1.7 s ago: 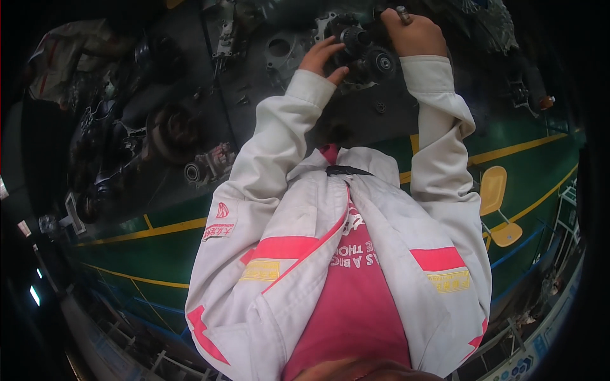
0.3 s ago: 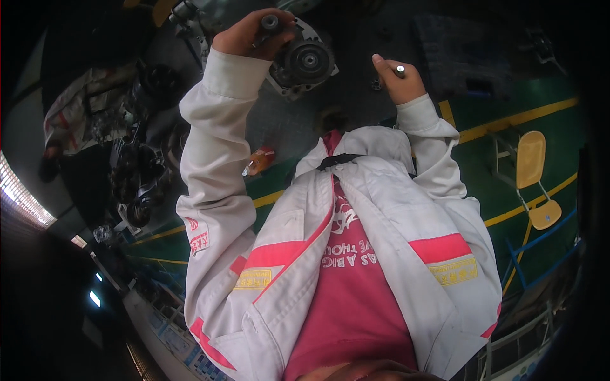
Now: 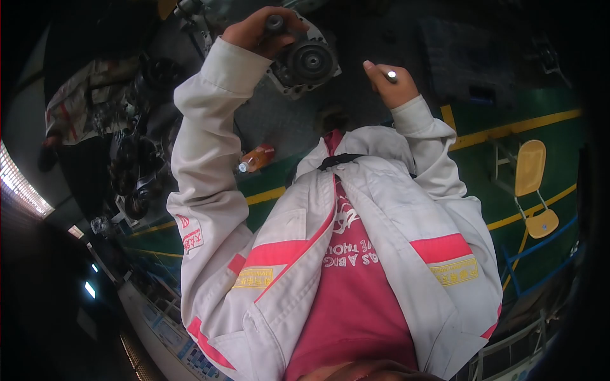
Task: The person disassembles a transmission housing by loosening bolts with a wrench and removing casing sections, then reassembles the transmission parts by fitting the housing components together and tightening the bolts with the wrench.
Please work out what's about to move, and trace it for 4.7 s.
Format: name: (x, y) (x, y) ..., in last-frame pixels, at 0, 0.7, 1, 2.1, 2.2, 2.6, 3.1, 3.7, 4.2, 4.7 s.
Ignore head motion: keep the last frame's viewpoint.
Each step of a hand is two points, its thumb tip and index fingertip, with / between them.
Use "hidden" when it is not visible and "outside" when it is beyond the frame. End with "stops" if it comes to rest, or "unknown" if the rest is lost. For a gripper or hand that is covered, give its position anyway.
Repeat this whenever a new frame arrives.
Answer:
metal crank-style speed wrench: (386, 76) (389, 71) (400, 73) (382, 109) (384, 110) (390, 110) (303, 100) (232, 83) (255, 86) (287, 73)
transmission body with exposed gears and shaft: (294, 62) (294, 62) (294, 62) (294, 62) (294, 62) (294, 62) (281, 56) (308, 54) (295, 70) (288, 72)
left hand: (289, 39)/(298, 20) (292, 36)/(294, 20) (289, 34)/(299, 20) (290, 32)/(290, 11) (287, 33)/(286, 10) (291, 35)/(289, 11) (233, 41)/(231, 37) (274, 46)/(263, 42) (279, 96)/(266, 93) (262, 121)/(266, 126)
right hand: (368, 66)/(377, 88) (371, 55)/(376, 75) (383, 54)/(388, 73) (398, 80)/(399, 96) (399, 81)/(397, 95) (397, 81)/(395, 96) (350, 44)/(364, 32) outside/(313, 1) outside (455, 6)/(420, 6)

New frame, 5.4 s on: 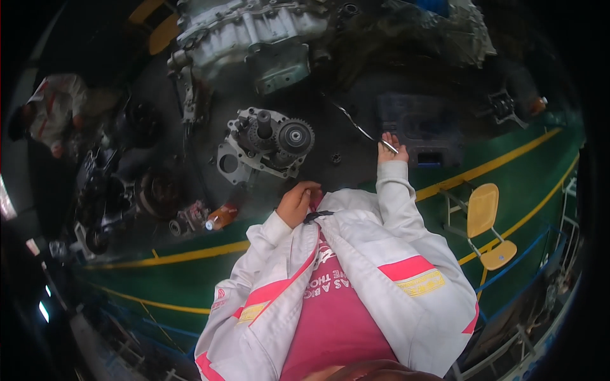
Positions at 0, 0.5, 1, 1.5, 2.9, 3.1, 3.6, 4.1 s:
metal crank-style speed wrench: (360, 128) (363, 139) (364, 155) (353, 134) stops
plain gray extension housing: (349, 24) (349, 24) (349, 24) (349, 24) (398, 25) (403, 55) (275, 165) (259, 174)
left hand: (309, 191)/(317, 186) (305, 199)/(303, 195) (310, 197)/(301, 194) (287, 219)/(284, 215) (341, 179)/(337, 174) (334, 197)/(335, 188) (281, 217)/(286, 209) (281, 216)/(286, 205)
right hand: (405, 146)/(395, 137) (378, 158)/(370, 162) (391, 155)/(385, 156) (385, 28)/(387, 25) (440, 27)/(425, 22) (456, 58)/(436, 44) (352, 175)/(384, 88) (337, 174)/(343, 111)

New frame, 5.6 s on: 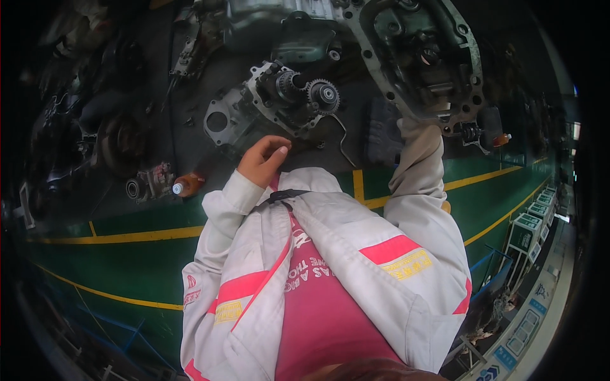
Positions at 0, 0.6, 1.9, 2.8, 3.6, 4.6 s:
plain gray extension housing: (419, 62) (408, 101) (351, 76) (335, 74) (318, 80) (334, 64)
left hand: (284, 150)/(288, 144) (378, 154)/(392, 125) (226, 143)/(233, 137) (242, 110)/(251, 106) (264, 106)/(252, 87) (317, 133)/(319, 92)
right hand: (436, 60)/(409, 44) (458, 114)/(434, 92) (384, 82)/(419, 55) (354, 73)/(397, 54) (330, 78)/(371, 55) (403, 69)/(430, 63)

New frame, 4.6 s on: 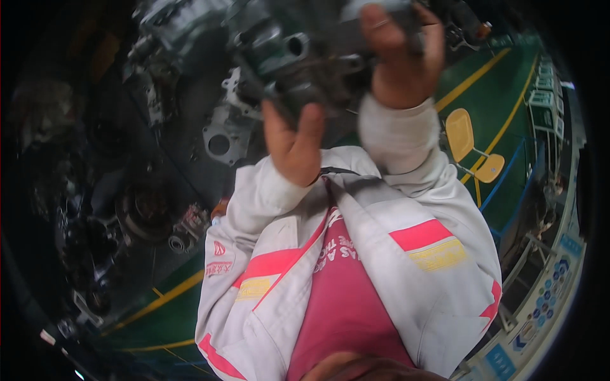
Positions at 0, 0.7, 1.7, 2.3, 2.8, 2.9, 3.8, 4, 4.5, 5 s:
plain gray extension housing: (305, 48) (340, 85) (321, 38) (293, 49) (291, 58) (287, 60) (334, 44) (325, 27) (334, 28) (355, 76)
gray extension housing with red stains: (191, 229) (191, 229) (191, 229) (191, 229) (191, 229) (191, 229) (202, 228) (194, 226) (204, 232) (196, 244)
left hand: (326, 123)/(304, 79) (202, 118)/(243, 101) (266, 100)/(230, 95) (257, 100)/(229, 96) (257, 102)/(232, 94) (258, 104)/(234, 95) (190, 229)/(174, 242) (189, 230)/(173, 242) (203, 239)/(185, 249) (197, 250)/(178, 258)
right hand: (382, 25)/(400, 1) (367, 116)/(393, 43) (362, 36)/(387, 9) (313, 32)/(333, 4) (302, 49)/(336, 9) (299, 50)/(333, 11) (336, 33)/(358, 31) (329, 19)/(351, 18) (338, 36)/(354, 30) (358, 76)/(363, 71)

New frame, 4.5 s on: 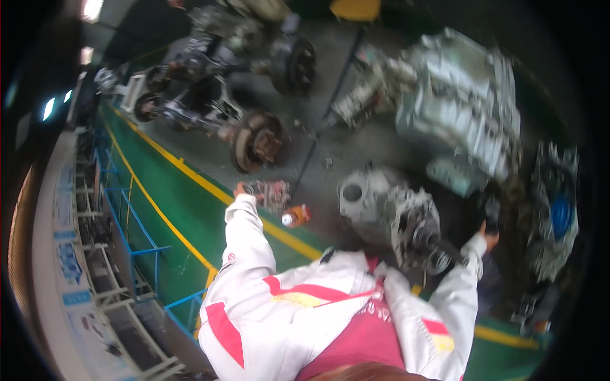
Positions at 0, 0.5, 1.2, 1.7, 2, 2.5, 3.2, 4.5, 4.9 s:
plain gray extension housing: (489, 211) (457, 254) hidden hidden hidden hidden hidden hidden hidden
gray extension housing with red stains: (267, 194) (256, 196) (308, 247) (385, 286) (384, 279) (367, 281) (480, 291) (458, 246) (477, 260)
left hand: (261, 198)/(242, 185) (250, 201)/(234, 187) (264, 265)/(275, 249) (319, 295)/(347, 307) (323, 289)/(349, 302) (283, 260)/(276, 222) (395, 206)/(401, 174) (400, 192)/(408, 184) (401, 211)/(409, 192)
right hand: (484, 219)/(495, 228) (457, 256)/(463, 257) (365, 329)/(361, 312) (359, 328)/(360, 279) (351, 312)/(358, 258) (329, 297)/(368, 275) (475, 349)/(512, 344) (479, 280)/(500, 258) (497, 295)/(503, 268)

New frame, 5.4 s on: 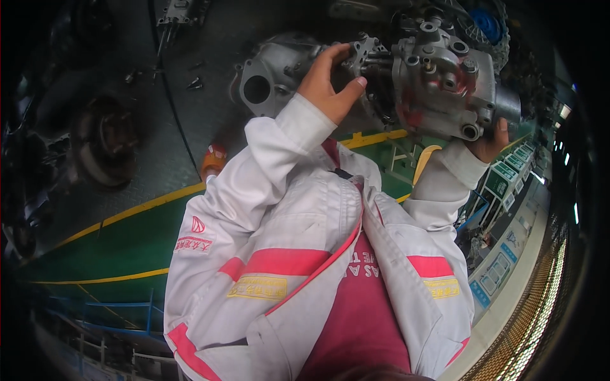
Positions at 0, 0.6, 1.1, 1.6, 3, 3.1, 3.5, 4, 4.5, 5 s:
gray extension housing with red stains: (448, 84) (453, 92) (432, 78) (455, 91) (411, 76) (412, 73) (422, 69) (421, 70) (423, 72) (429, 73)
left hand: (361, 83)/(345, 49) (347, 84)/(339, 49) (335, 68)/(323, 44) (433, 74)/(369, 31) (349, 102)/(331, 71) (352, 105)/(335, 75) (354, 103)/(336, 77) (356, 109)/(342, 89) (358, 102)/(348, 62) (385, 100)/(349, 42)
right hand: (504, 123)/(496, 91) (504, 127)/(513, 100) (475, 148)/(500, 100) (466, 146)/(493, 78) (415, 120)/(427, 87) (405, 117)/(423, 85) (410, 111)/(430, 79) (410, 117)/(428, 81) (413, 115)/(429, 80) (407, 123)/(402, 90)

